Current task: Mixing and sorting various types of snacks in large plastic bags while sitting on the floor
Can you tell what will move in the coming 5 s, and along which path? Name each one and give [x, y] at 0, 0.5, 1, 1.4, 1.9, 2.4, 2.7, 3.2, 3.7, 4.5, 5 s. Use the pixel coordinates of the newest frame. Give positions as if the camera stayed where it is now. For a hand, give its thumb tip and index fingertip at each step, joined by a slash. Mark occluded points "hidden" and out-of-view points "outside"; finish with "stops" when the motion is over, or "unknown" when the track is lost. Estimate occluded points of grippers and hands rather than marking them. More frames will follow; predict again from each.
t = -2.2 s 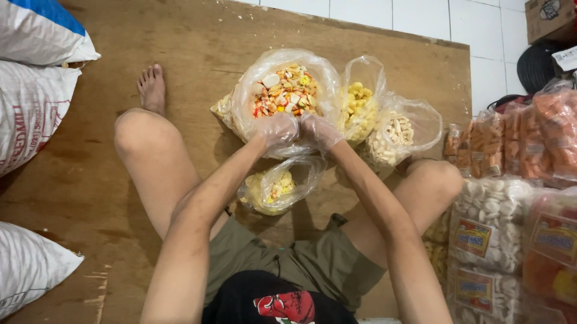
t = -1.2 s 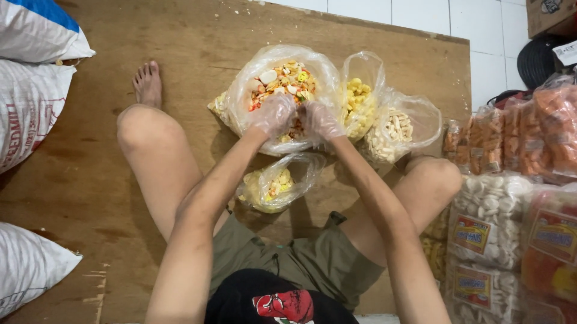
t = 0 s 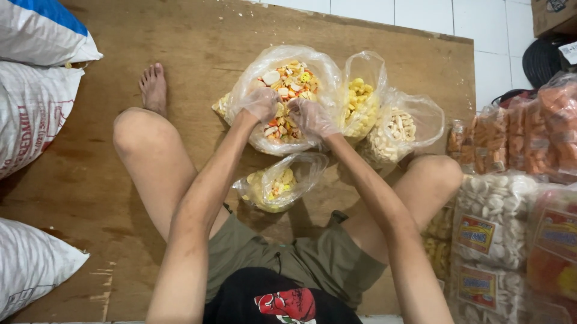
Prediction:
left hand: [277, 110]/[279, 110] [279, 114]/[280, 112] [279, 114]/[279, 110] [285, 108]/[285, 105] [290, 169]/[287, 156] [270, 104]/[268, 106] [279, 103]/[274, 98] [288, 111]/[285, 109] [287, 106]/[285, 106] [275, 95]/[282, 103] [275, 98]/[278, 106]
right hand: [289, 117]/[288, 108] [301, 123]/[302, 120] [301, 121]/[303, 120] [303, 116]/[299, 112] [295, 112]/[295, 109] [290, 178]/[292, 172] [317, 121]/[322, 119] [320, 112]/[320, 114] [321, 107]/[319, 110] [292, 168]/[294, 163] [292, 125]/[285, 108]

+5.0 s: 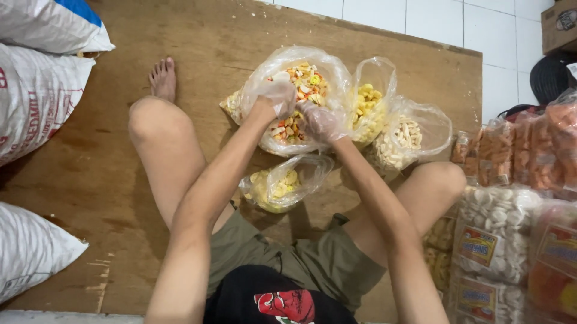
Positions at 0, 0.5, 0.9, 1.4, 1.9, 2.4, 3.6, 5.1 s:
left hand: [286, 100]/[289, 107] [278, 107]/[278, 111] [281, 105]/[279, 110] [287, 120]/[279, 118] [299, 157]/[295, 146] [285, 116]/[282, 120] [284, 119]/[280, 120] [294, 124]/[288, 118]
right hand: [300, 127]/[295, 110] [296, 122]/[295, 117] [301, 121]/[304, 120] [302, 177]/[305, 176] [327, 131]/[333, 129] [306, 122]/[314, 121] [310, 115]/[312, 119] [309, 127]/[314, 124]

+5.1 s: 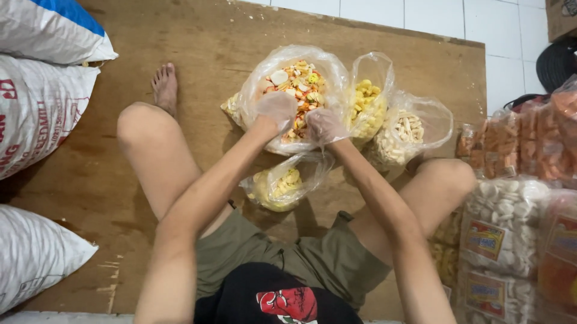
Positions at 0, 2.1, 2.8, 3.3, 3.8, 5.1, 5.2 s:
left hand: [292, 123]/[286, 117] [284, 127]/[282, 127] [310, 179]/[307, 172] [311, 172]/[306, 170] [313, 170]/[303, 162] [282, 125]/[268, 116] [284, 124]/[273, 117]
right hand: [307, 126]/[313, 123] [328, 131]/[334, 126] [298, 112]/[299, 106] [289, 116]/[293, 102] [288, 114]/[288, 109] [321, 114]/[319, 109] [321, 102]/[318, 98]

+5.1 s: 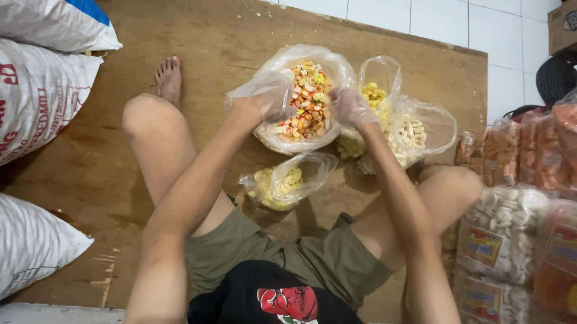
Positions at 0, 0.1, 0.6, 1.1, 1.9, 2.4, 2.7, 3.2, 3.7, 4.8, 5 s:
left hand: [290, 122]/[276, 113] [292, 122]/[281, 114] [303, 118]/[292, 110] [298, 119]/[289, 111] [296, 86]/[285, 74] [267, 79]/[282, 77] [289, 117]/[279, 111] [306, 173]/[304, 169] [328, 166]/[320, 164] [287, 93]/[287, 93] [285, 92]/[291, 86]
right hand: [329, 113]/[326, 109] [330, 102]/[326, 97] [322, 104]/[323, 99] [324, 99]/[320, 98] [311, 93]/[307, 86] [308, 140]/[312, 142] [317, 163]/[321, 160] [335, 138]/[342, 129] [339, 114]/[339, 113] [299, 94]/[298, 84] [298, 95]/[297, 87]

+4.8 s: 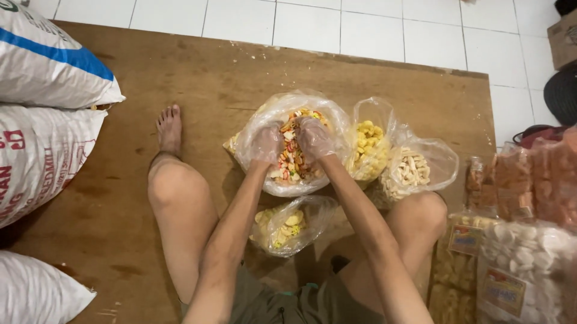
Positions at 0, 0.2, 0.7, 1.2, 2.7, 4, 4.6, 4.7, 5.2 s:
left hand: [280, 138]/[281, 137] [278, 138]/[284, 130] [284, 138]/[285, 130] [282, 131]/[285, 130] [300, 210]/[296, 206] [289, 143]/[285, 140] [289, 156]/[286, 151] [290, 157]/[287, 151] [291, 148]/[288, 146]
right hand: [292, 138]/[291, 128] [292, 138]/[290, 130] [295, 134]/[292, 131] [302, 134]/[298, 121] [323, 216]/[326, 209] [318, 125]/[322, 120] [324, 138]/[325, 133] stops

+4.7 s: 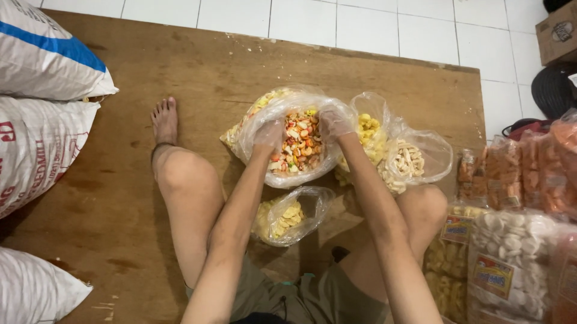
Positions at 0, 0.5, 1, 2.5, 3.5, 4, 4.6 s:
left hand: [286, 144]/[283, 138] [287, 135]/[284, 133] [289, 127]/[287, 129] [297, 194]/[293, 200] [298, 172]/[293, 166] [298, 158]/[295, 154] [294, 150]/[291, 149]
right hand: [321, 128]/[322, 123] [321, 126]/[322, 121] [316, 124]/[312, 118] [314, 203]/[315, 207] [318, 140]/[319, 134] [311, 129]/[317, 129] [310, 133]/[310, 128]

